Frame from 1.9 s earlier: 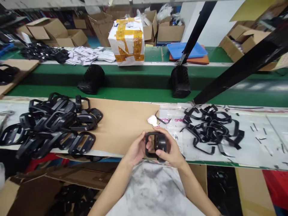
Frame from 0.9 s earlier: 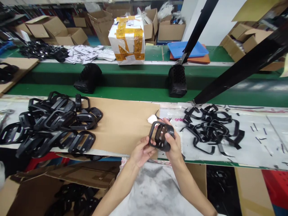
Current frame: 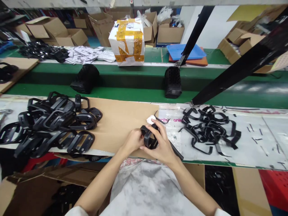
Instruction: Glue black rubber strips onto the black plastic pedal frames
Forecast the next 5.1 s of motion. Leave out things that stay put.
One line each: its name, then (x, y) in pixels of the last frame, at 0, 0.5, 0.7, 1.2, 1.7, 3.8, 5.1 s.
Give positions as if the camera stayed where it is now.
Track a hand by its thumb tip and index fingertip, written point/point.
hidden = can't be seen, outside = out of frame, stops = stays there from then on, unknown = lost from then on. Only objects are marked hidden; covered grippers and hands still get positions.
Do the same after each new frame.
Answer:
black plastic pedal frame: (150, 137) (142, 123) (143, 123) (147, 121) (148, 121) (140, 125) (144, 119)
hammer with white tape-wrapped head: (154, 124) (158, 130) (160, 132) (155, 136) (165, 135) (158, 133) (150, 132)
left hand: (145, 137)/(144, 139) (135, 121)/(135, 118) (137, 121)/(138, 113) (140, 123)/(142, 114) (140, 122)/(141, 112) (136, 120)/(137, 124) (135, 122)/(135, 112)
right hand: (142, 145)/(145, 125) (164, 139)/(163, 135) (165, 139)/(163, 144) (160, 144)/(157, 140) (166, 149)/(167, 138) (163, 144)/(163, 135) (157, 144)/(156, 136)

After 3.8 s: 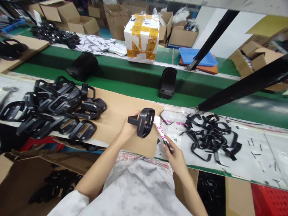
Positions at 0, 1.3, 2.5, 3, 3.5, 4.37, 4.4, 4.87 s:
black plastic pedal frame: (144, 122) (147, 118) (147, 117) (148, 121) (150, 126) (147, 122) (147, 121) (150, 117)
hammer with white tape-wrapped head: (162, 133) (156, 132) (158, 131) (172, 130) (168, 127) (164, 122) (165, 124) (156, 135)
left hand: (140, 117)/(141, 120) (139, 119)/(140, 109) (139, 118)/(139, 109) unknown
right hand: (164, 145)/(164, 136) (158, 143)/(157, 136) (160, 144)/(161, 136) (165, 144)/(167, 141) (156, 144)/(159, 137) (158, 136)/(157, 133) (160, 138)/(158, 134) (157, 143)/(156, 135)

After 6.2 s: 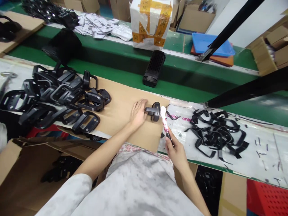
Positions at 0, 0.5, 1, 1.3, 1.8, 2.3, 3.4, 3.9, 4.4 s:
black plastic pedal frame: (154, 112) (154, 119) (154, 130) (160, 148) (161, 145) (167, 149) (168, 141) (158, 121) (170, 127)
hammer with white tape-wrapped head: (166, 125) (164, 131) (166, 127) (167, 123) stops
right hand: (165, 137)/(167, 129) (167, 135)/(165, 129) (165, 135)/(163, 129) (163, 135)/(162, 131) (167, 133)/(166, 129) (166, 131)/(164, 127) (169, 127)/(167, 122) (174, 128)/(170, 122) (171, 133)/(169, 133)

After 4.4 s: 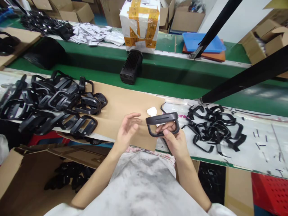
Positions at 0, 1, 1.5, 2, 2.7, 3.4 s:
black plastic pedal frame: (162, 124) (160, 158) (164, 164) (167, 164) (166, 158) (160, 148)
left hand: (138, 124)/(141, 117) (151, 144)/(154, 136) (154, 143)/(149, 143) (159, 143)/(159, 146) (161, 138)/(162, 139) (155, 132)/(153, 138)
right hand: (163, 130)/(162, 130) (156, 138)/(157, 129) (158, 139)/(158, 139) (163, 138)/(160, 133) (163, 136)/(161, 129) (168, 136)/(166, 130)

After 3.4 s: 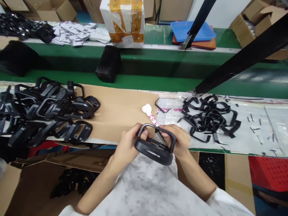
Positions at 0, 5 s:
left hand: (148, 130)/(147, 136) (82, 116)/(80, 116)
right hand: (161, 133)/(159, 127) (143, 135)/(142, 133)

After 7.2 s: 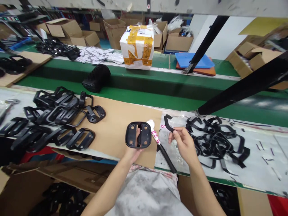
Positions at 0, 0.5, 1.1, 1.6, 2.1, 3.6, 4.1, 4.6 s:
black plastic pedal frame: (138, 135) (145, 139) (151, 151) (155, 154) (155, 153) (151, 150) (143, 150) (136, 128)
curved black rubber strip: (168, 124) (150, 148) (163, 152) (157, 155) (156, 154) hidden hidden hidden
left hand: (140, 129)/(143, 129) (143, 132)/(145, 132) (148, 142)/(146, 138) (148, 137)/(150, 146) (150, 141)/(147, 147) (150, 154)/(146, 156) (141, 148)/(140, 145) (129, 126)/(131, 119)
right hand: (174, 131)/(172, 132) (155, 154)/(145, 151) (161, 154)/(161, 141) (153, 158)/(159, 135) (153, 162)/(158, 136) (145, 161)/(150, 136) (137, 162)/(136, 138) (162, 148)/(159, 142)

